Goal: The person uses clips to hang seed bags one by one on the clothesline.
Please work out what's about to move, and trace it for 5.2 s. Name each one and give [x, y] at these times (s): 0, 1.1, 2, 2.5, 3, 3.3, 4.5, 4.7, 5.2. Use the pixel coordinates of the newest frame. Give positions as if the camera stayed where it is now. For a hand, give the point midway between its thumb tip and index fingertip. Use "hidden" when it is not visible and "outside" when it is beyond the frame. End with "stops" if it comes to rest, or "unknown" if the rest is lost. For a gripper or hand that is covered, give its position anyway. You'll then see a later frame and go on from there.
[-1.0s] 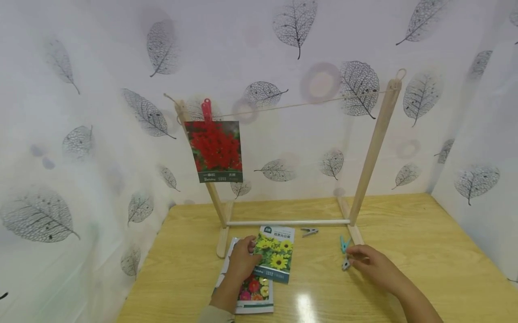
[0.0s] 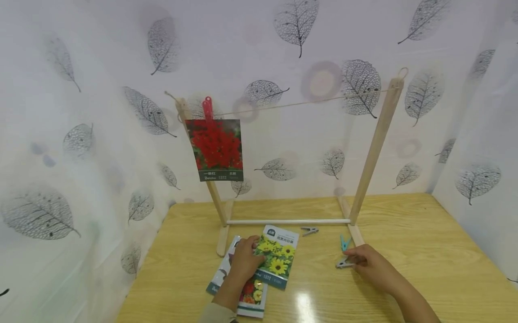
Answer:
yellow sunflower seed packet: [275, 257] [275, 258] [274, 257] [275, 253] [275, 248] [275, 243] [273, 236] stops
gray clothespin: [345, 263] [343, 266] [342, 265] [342, 265] [342, 263] [341, 260] [341, 246] stops
left hand: [262, 248] [261, 249] [259, 249] [260, 245] [260, 241] [259, 238] [257, 231] stops
right hand: [349, 262] [349, 267] [348, 267] [348, 267] [348, 266] [347, 263] [347, 249] stops

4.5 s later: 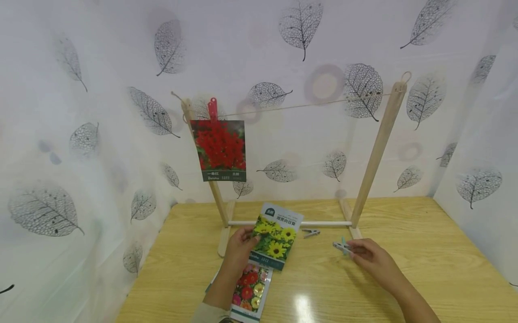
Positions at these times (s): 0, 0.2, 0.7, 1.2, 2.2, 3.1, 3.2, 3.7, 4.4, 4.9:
yellow sunflower seed packet: [275, 237] [275, 237] [275, 235] [275, 234] [271, 229] [268, 219] [268, 219] [266, 213] [265, 204] [262, 199]
gray clothespin: [342, 248] [343, 247] [342, 246] [344, 244] [344, 239] [344, 226] [345, 225] [344, 220] [343, 212] [342, 205]
left hand: [259, 232] [259, 231] [258, 231] [259, 230] [253, 223] [249, 216] [249, 215] [247, 211] [246, 202] [242, 198]
right hand: [348, 250] [350, 249] [350, 247] [351, 245] [353, 241] [355, 231] [355, 229] [355, 223] [355, 215] [354, 211]

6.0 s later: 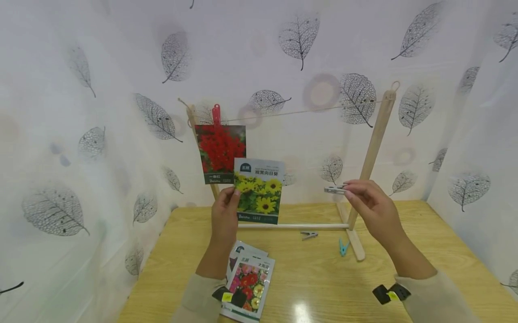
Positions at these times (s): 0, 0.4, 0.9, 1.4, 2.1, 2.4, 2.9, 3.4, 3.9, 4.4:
yellow sunflower seed packet: [258, 191] [259, 184] [260, 178] [259, 171] [259, 161] [259, 159] stops
gray clothespin: [334, 190] [331, 179] [326, 165] [319, 152] [308, 133] [301, 124] [287, 110] [278, 108] [269, 113] [267, 114]
left hand: [239, 190] [239, 184] [240, 178] [240, 171] [240, 162] [240, 160] stops
right hand: [347, 194] [345, 183] [340, 166] [333, 152] [321, 132] [313, 121] [299, 106] [287, 104] [278, 106] [275, 105]

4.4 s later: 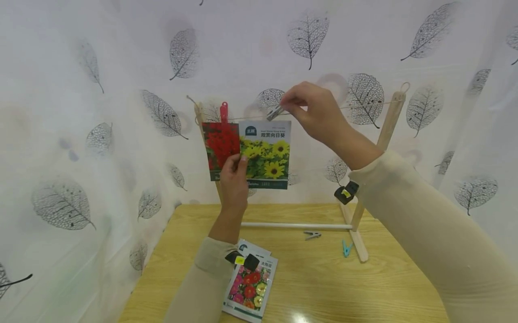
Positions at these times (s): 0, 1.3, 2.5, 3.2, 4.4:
gray clothespin: [275, 113] [270, 120] [259, 123] [258, 124] [259, 120]
left hand: [246, 156] [246, 157] [240, 160] [239, 164] [237, 165]
right hand: [284, 104] [268, 114] [255, 113] [254, 118] [270, 125]

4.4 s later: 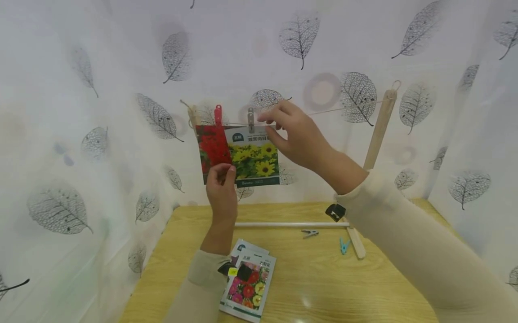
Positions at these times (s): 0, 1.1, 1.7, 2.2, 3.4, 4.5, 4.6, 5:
left hand: [232, 166] [237, 172] [242, 178] [243, 184] [248, 205] [251, 224] [251, 226] [253, 231]
right hand: [262, 125] [279, 151] [289, 159] [299, 167] [313, 192] [326, 218] [327, 219] [329, 225]

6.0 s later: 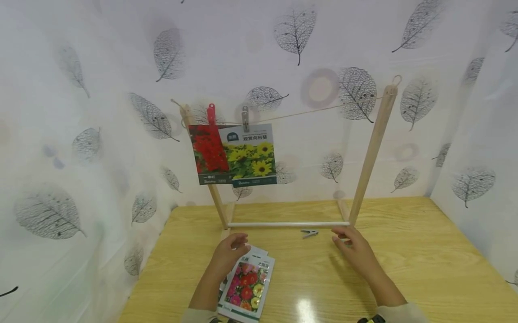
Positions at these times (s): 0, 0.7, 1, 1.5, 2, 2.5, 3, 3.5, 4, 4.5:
teal clothespin: [343, 248] [343, 248] [343, 248] [343, 248] [342, 249] [343, 262] [340, 257] [337, 251] stops
left hand: [248, 242] [247, 250] [245, 255] [244, 260] [249, 263] [247, 258] [246, 257] [247, 256] [247, 254] [246, 252]
right hand: [332, 235] [334, 238] [335, 240] [331, 243] [331, 245] [333, 250] [336, 250] stops

